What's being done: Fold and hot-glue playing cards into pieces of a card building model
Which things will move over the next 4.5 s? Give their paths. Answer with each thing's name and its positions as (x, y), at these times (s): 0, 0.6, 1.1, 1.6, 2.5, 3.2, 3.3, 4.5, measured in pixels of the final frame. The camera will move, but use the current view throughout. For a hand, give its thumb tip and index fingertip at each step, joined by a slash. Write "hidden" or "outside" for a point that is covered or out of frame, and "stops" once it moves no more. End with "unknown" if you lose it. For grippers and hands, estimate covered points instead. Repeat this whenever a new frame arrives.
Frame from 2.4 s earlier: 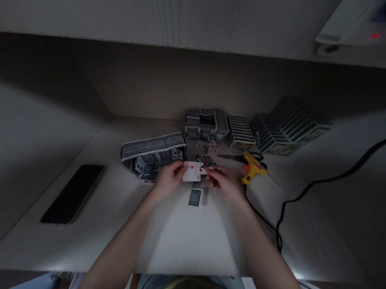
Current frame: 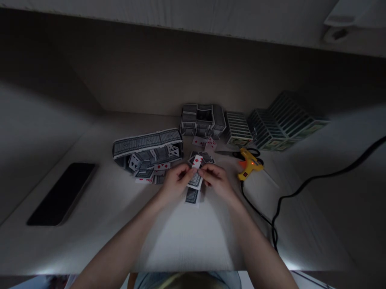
folded diamond card with tab: (195, 179) (193, 182) (195, 182) (193, 186) (195, 179) (209, 154) (206, 159) (194, 176)
left hand: (196, 171)/(190, 180) (197, 171)/(193, 183) (193, 174)/(190, 184) (192, 176)/(186, 185) (194, 173)/(190, 183) (166, 160)/(168, 158) (166, 162)/(168, 160) (181, 169)/(183, 168)
right hand: (198, 171)/(201, 176) (196, 173)/(200, 180) (198, 173)/(201, 179) (196, 176)/(202, 182) (199, 170)/(201, 177) (214, 160)/(212, 164) (213, 159)/(211, 165) (216, 142)/(216, 143)

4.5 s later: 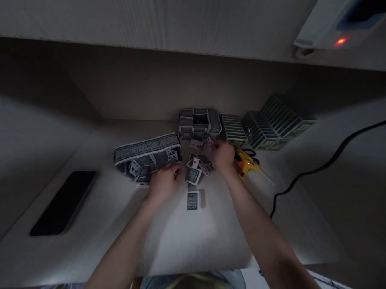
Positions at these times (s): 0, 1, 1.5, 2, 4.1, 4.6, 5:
yellow hot glue gun: (247, 164) (247, 164) (248, 163) (245, 156) (224, 171) (225, 170) (247, 163)
folded ten of diamonds card: (209, 144) (195, 177) (194, 173) (190, 168) (190, 169) (189, 172) (192, 172)
left hand: (181, 172)/(183, 171) (190, 173)/(189, 175) (188, 172)/(187, 173) (184, 168)/(184, 168) stops
right hand: (214, 145)/(213, 146) (224, 162)/(224, 173) (239, 172)/(242, 181) (237, 168)/(237, 164) (216, 178)/(215, 174) (218, 176)/(218, 174) (242, 166)/(242, 165)

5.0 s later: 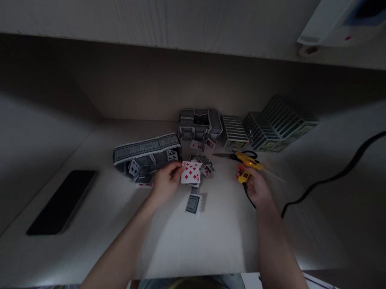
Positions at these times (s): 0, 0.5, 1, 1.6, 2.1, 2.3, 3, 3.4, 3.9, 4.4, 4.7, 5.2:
folded ten of diamonds card: (191, 173) (193, 174) (168, 162) (169, 165) (181, 165) (184, 167) (189, 171) (191, 173) (192, 174) (188, 178) (187, 183) (188, 188)
narrow card strip with red diamond: hidden hidden (193, 166) (196, 166) (200, 167) (201, 167) (203, 168) (204, 167) (205, 167) (202, 168) (199, 171) (196, 175)
left hand: (184, 169)/(185, 168) (184, 171)/(186, 170) (159, 162)/(159, 160) (159, 165)/(159, 163) (174, 164)/(174, 163) (178, 166)/(177, 166) (183, 169)/(182, 169) (184, 170)/(183, 170) (186, 172)/(185, 168) (190, 170)/(188, 168) (191, 175)/(191, 174) (192, 181)/(190, 184)
right hand: (243, 167)/(242, 167) (249, 168)/(251, 172) (190, 178)/(186, 178) (178, 177)/(175, 175) (203, 166)/(205, 173) (201, 167)/(206, 175) (201, 166)/(206, 171) (202, 166)/(206, 172) (202, 166)/(207, 172) (198, 170)/(198, 174) (196, 173)/(196, 178) (195, 177)/(193, 180)

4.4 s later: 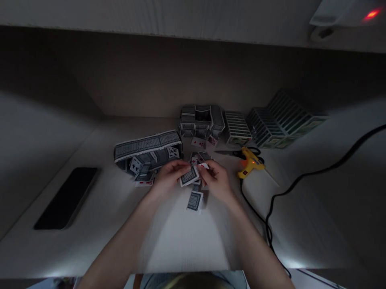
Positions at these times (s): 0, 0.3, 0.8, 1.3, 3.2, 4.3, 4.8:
folded ten of diamonds card: (189, 176) (188, 180) (189, 185) (191, 186) hidden (210, 187) (210, 187)
narrow card strip with red diamond: (203, 165) (200, 168) (197, 173) (198, 173) hidden (209, 172) (209, 172)
left hand: (191, 168)/(189, 166) (192, 172)/(192, 171) (193, 178)/(191, 181) (196, 176)/(190, 182) (177, 160)/(174, 175) (192, 174)/(187, 184) (193, 171)/(185, 163)
right hand: (199, 168)/(199, 172) (197, 170)/(197, 175) stops

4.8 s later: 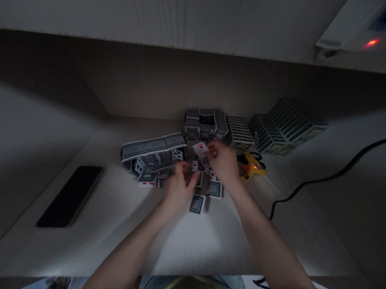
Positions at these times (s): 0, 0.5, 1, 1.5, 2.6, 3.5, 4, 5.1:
yellow hot glue gun: (253, 166) (253, 166) (252, 165) hidden (226, 176) (227, 175) (229, 175) hidden
folded red diamond card: (202, 151) (207, 187) (207, 177) (205, 179) (188, 167) (194, 171) (193, 170) (198, 175)
left hand: (197, 174)/(189, 165) (201, 181)/(201, 180) (200, 180)/(200, 181) (196, 178)/(195, 177) (183, 165)/(183, 169) (187, 168)/(186, 173) (186, 167)/(186, 171) (193, 171)/(192, 175)
right hand: (208, 152)/(205, 148) (215, 177)/(213, 177) (243, 170)/(254, 171) unknown

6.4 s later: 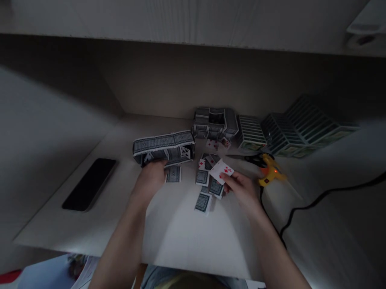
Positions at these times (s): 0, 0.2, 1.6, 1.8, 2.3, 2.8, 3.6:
left hand: (168, 171)/(171, 166) (163, 167)/(166, 169) (172, 170)/(171, 172) (169, 166)/(168, 166) (181, 166)/(186, 161) (181, 160)/(185, 153) (209, 175)/(205, 179)

